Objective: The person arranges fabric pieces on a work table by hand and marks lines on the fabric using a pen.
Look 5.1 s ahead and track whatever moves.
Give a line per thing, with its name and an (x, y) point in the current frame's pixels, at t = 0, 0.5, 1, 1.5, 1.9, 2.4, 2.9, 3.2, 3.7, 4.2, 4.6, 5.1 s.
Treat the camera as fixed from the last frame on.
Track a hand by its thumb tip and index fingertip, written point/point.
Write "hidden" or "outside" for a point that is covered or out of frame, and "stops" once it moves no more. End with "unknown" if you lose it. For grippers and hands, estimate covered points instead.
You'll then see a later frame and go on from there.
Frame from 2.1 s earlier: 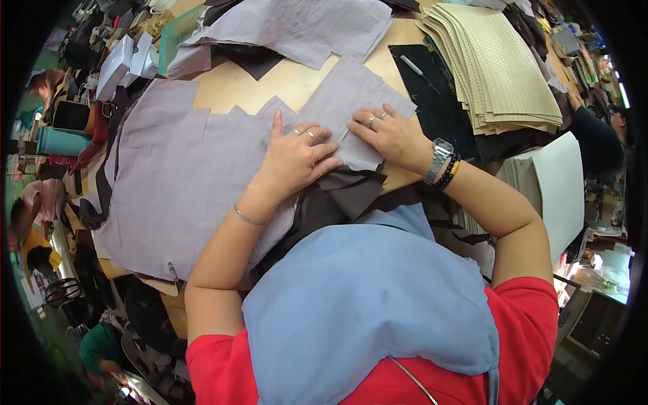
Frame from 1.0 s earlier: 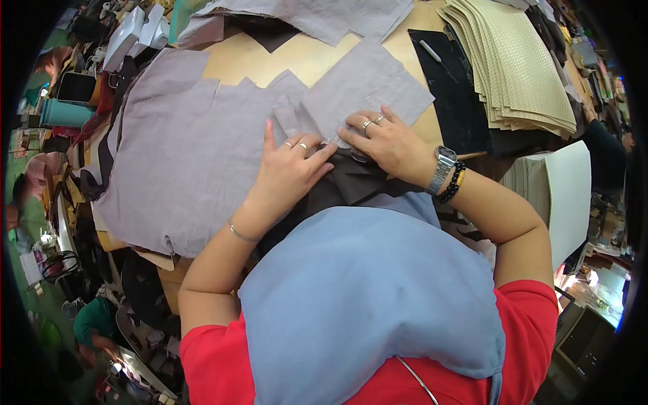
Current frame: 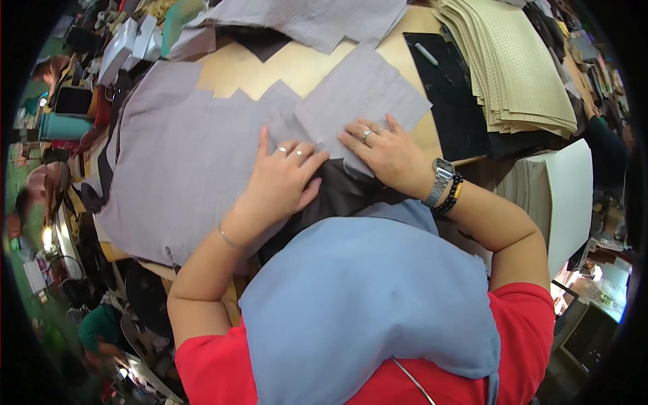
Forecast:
lavender and dark brown sewn fabric piece: (241, 154) (245, 152) (234, 151) (227, 57) (246, 56) (224, 115) (236, 117) (227, 167) (217, 176) (159, 113) (155, 145) (234, 159)
left hand: (313, 180)/(324, 156) (316, 180)/(323, 155) (338, 98)/(320, 94) unknown
right hand: (364, 154)/(345, 134) (410, 91)/(399, 69) (450, 102)/(445, 79) (301, 176)/(293, 153) outside (359, 111)/(363, 83) (369, 134)/(382, 144) (409, 117)/(423, 125) (291, 90)/(264, 65) outside (274, 60)/(273, 55) (344, 73)/(351, 46)

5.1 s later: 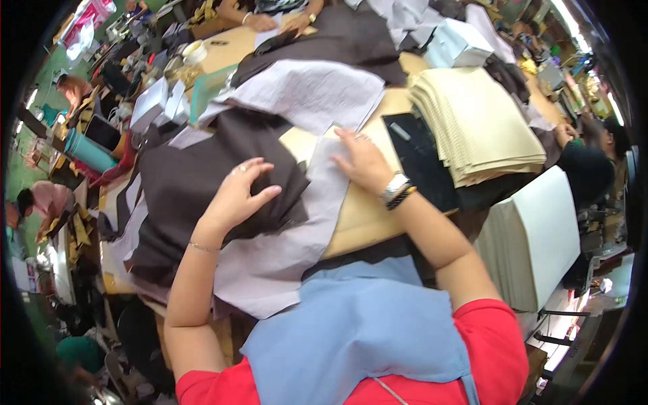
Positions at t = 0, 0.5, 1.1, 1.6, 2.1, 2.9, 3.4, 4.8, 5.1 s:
lavender and dark brown sewn fabric piece: (248, 218) (244, 212) (226, 210) (239, 186) (245, 199) (260, 188) (263, 211) (261, 206) (260, 200)
left hand: (275, 192)/(269, 168) (242, 188)/(230, 165) (299, 218)/(290, 195) (334, 172)/(349, 191) (323, 178)/(323, 182) (339, 150)/(328, 151) (313, 264)/(317, 251) (340, 195)/(335, 168) (344, 193)/(343, 156)
right hand: (334, 154)/(340, 131) (358, 181)/(356, 166) (356, 170)/(348, 142) (342, 159)/(338, 152) (331, 183)/(332, 162) (360, 189)/(361, 176) (353, 195)/(354, 179) (410, 143)/(411, 140) (400, 135)/(399, 134)

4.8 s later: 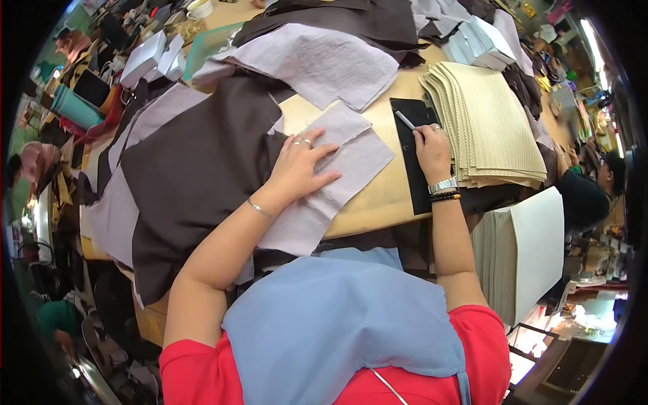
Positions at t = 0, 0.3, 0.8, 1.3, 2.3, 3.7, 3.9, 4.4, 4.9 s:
lavender and dark brown sewn fabric piece: (248, 177) (248, 170) (259, 164) stops
gray pen-like tool: (410, 125) (421, 118) (393, 123) (382, 119) (372, 123) (385, 124) (380, 126) (379, 123) (385, 119)
left hand: (335, 175)/(333, 145) (340, 173)/(344, 134) (346, 171)/(345, 127) unknown
right hand: (416, 132)/(418, 129) (408, 122)/(408, 121) (376, 116)/(373, 108) (365, 130)/(366, 123) (358, 131)/(357, 126) (369, 127)/(375, 122) (365, 129)/(370, 123) (367, 127)/(372, 121) (376, 122)/(379, 116)

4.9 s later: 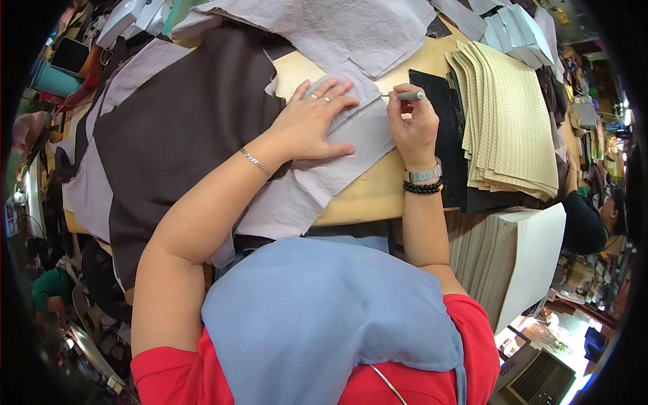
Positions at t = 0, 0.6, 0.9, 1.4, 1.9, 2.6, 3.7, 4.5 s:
lavender and dark brown sewn fabric piece: (243, 135) (243, 135) (243, 135) (243, 135) (243, 135) (239, 135) hidden (221, 153)
gray pen-like tool: (403, 96) (404, 95) (392, 96) (389, 96) (381, 97) (368, 109) (372, 114) (377, 113)
right hand: (391, 97)/(397, 91) (392, 94)/(394, 88) (380, 98)/(383, 91) (377, 99)/(381, 91) (380, 93)/(379, 90) (370, 100)/(367, 99) (377, 110)/(375, 106) (384, 105)/(381, 104)

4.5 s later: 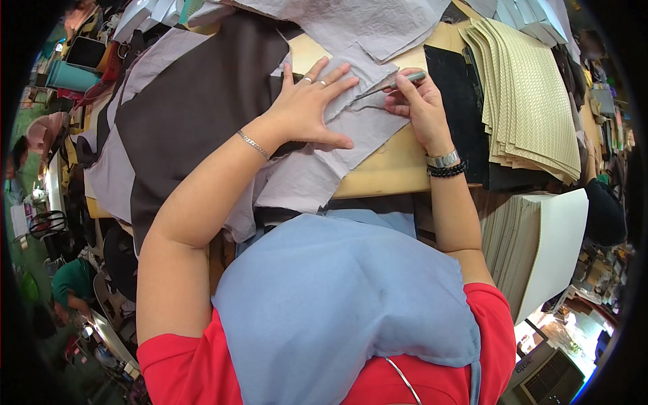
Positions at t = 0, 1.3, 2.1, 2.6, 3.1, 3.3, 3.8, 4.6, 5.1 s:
gray pen-like tool: (393, 85) (400, 83) (401, 84) (389, 96) (385, 95) (381, 97) (407, 87) (385, 93) (434, 97)
right hand: (400, 77)/(397, 77) (406, 74)/(405, 73) (404, 75)/(403, 74) (389, 91)/(390, 87) (386, 89)/(386, 86) (383, 89)/(384, 86) (410, 82)/(411, 79) (386, 85)/(387, 84) (443, 83)/(434, 84)

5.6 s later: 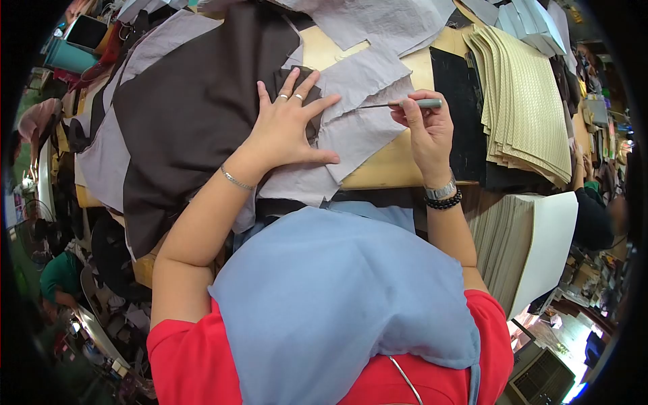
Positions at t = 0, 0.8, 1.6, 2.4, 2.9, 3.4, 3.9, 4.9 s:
gray pen-like tool: (407, 104) (387, 105) (365, 113) (368, 115) (368, 116) (369, 115) (370, 116) (356, 114)
right hand: (406, 104)/(408, 95) (386, 102)/(387, 96) (367, 115)/(369, 112) (372, 115)/(382, 113) (374, 116)/(383, 114) (375, 117)/(385, 114) (376, 116)/(385, 114) (359, 116)/(366, 112)

